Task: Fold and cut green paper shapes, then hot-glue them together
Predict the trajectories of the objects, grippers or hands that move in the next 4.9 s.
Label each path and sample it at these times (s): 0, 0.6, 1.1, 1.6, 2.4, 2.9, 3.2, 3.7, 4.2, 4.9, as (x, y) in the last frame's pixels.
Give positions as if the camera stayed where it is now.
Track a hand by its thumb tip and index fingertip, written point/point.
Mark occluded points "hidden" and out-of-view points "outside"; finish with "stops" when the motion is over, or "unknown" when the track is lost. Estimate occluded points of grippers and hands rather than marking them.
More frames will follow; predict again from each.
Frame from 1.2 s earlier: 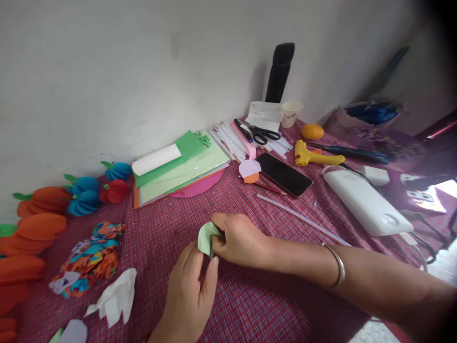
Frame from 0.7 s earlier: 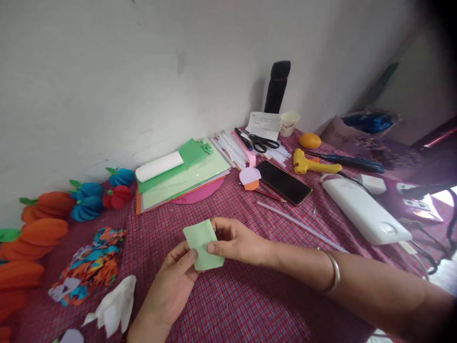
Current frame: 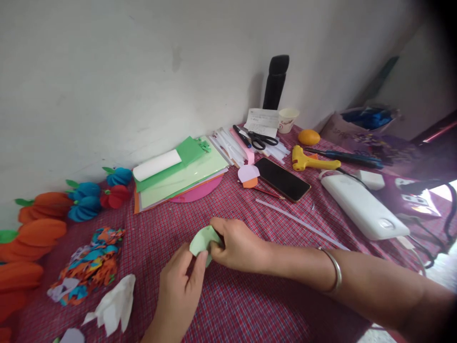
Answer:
stack of light green paper squares: (204, 239) (205, 255) (207, 240) (202, 250) (202, 242) (201, 248) (205, 241) (201, 241) (202, 239) (198, 245)
left hand: (206, 254)/(208, 257) (192, 248)/(197, 243) (215, 265)/(217, 256) (198, 252)/(201, 240) (207, 258)/(206, 254) (196, 253)/(202, 240) (210, 259)/(210, 249) (200, 245)/(200, 231) (202, 249)/(200, 231) (192, 246)/(194, 239)
right hand: (216, 245)/(219, 243) (204, 260)/(198, 254) (216, 244)/(217, 243) (205, 252)/(202, 245) (214, 242)/(220, 243) (203, 256)/(201, 248) (215, 243)/(214, 245) (204, 251)/(207, 240) (208, 242)/(211, 242) (211, 240)/(209, 243)

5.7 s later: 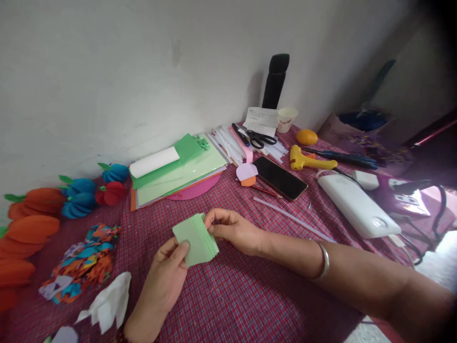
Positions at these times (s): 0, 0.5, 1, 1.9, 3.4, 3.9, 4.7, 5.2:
left hand: (188, 240)/(190, 233) (191, 240)/(193, 232) (190, 243)/(192, 233) (190, 243)/(191, 232) (192, 243)/(194, 234) (192, 243)/(195, 235) (192, 244)/(195, 235) (199, 248)/(200, 244)

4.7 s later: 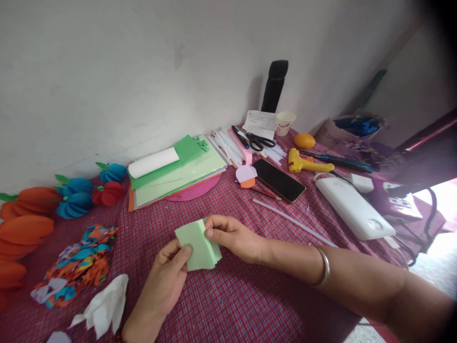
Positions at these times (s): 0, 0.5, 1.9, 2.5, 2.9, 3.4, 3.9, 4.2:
left hand: (192, 245)/(194, 236) (198, 249)/(200, 245) (198, 253)/(203, 249) (199, 253)/(205, 251) (198, 253)/(205, 245) (199, 253)/(204, 253) (202, 250)/(206, 258) (203, 271)/(207, 263)
right hand: (204, 233)/(210, 239) (207, 238)/(207, 238) (205, 235)/(206, 235) (206, 237)/(208, 242) (205, 235)/(209, 239) (204, 238)/(210, 242) (203, 241)/(200, 226) (202, 249)/(199, 244)

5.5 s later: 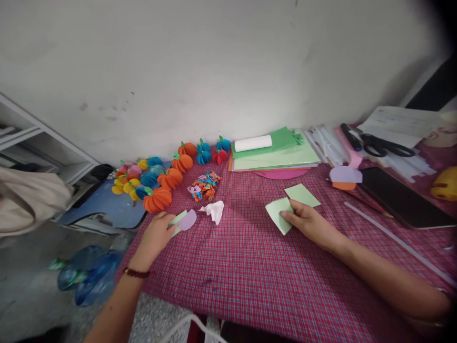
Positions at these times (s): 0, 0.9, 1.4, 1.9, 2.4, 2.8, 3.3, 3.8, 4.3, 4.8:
stack of light green paper squares: (280, 214) (278, 214) (267, 232) (271, 232) stops
light green paper piece: (177, 221) (156, 217) (239, 208) (265, 223) (263, 229) (267, 235) (273, 229) (272, 222) (270, 226) hidden
left hand: (173, 225)/(178, 221) (154, 221)/(155, 216) (232, 209)/(233, 211) (258, 221)/(268, 225) (257, 226)/(265, 232) (254, 227)/(260, 230) (259, 228)/(263, 226) (234, 199)/(232, 203) (193, 195)/(190, 200) (177, 228)/(177, 219)
right hand: (279, 213)/(276, 213) (278, 213)/(275, 212) (275, 226)/(266, 213) (273, 235)/(271, 229) (277, 247)/(271, 232) (279, 247)/(271, 236) (279, 223)/(277, 223) (278, 216)/(282, 219) (281, 222)/(278, 222) (279, 225)/(276, 227)

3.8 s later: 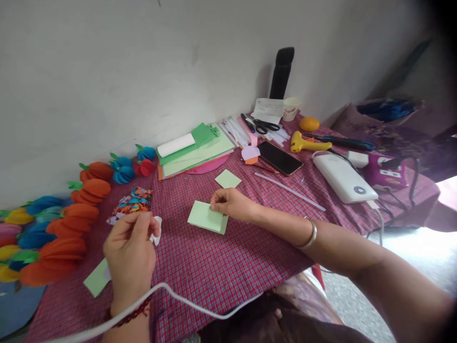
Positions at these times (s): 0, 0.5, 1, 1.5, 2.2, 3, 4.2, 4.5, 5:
light green paper piece: hidden hidden (99, 272) (100, 272) (102, 273) (103, 271) (193, 234) (211, 220) hidden
left hand: (153, 214)/(152, 219) (90, 235)/(87, 243) (101, 282)/(100, 269) (106, 280)/(94, 270) (97, 283)/(101, 283) (94, 284)/(92, 287) (178, 247)/(182, 245) (194, 212)/(197, 204) (205, 221)/(206, 209)
right hand: (210, 208)/(213, 209) (216, 211)/(213, 213) (215, 215)/(214, 217) (214, 215)/(213, 218) (215, 215)/(214, 218) (215, 215)/(214, 218) (200, 236)/(197, 232) (218, 216)/(217, 216) (220, 219)/(218, 212)

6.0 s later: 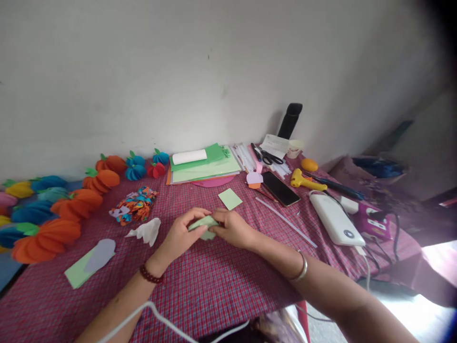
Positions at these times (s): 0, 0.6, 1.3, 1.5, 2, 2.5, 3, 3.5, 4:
stack of light green paper squares: (204, 226) (206, 220) (205, 218) (204, 219) (203, 220) (205, 222) (202, 226) (192, 217) (176, 212)
left hand: (204, 226)/(207, 222) (205, 226)/(207, 214) (203, 218)/(202, 216) (199, 216)/(199, 216) (202, 226)/(202, 219) (201, 226)/(201, 227) (201, 225)/(198, 232) (193, 214)/(190, 218) (179, 207)/(178, 211)
right hand: (212, 228)/(212, 230) (212, 224)/(210, 220) (211, 220)/(213, 223) (211, 227)/(213, 228) (211, 222)/(213, 225) (212, 225)/(210, 226) (213, 228)/(210, 226) (232, 198)/(235, 192) (227, 197)/(229, 193)

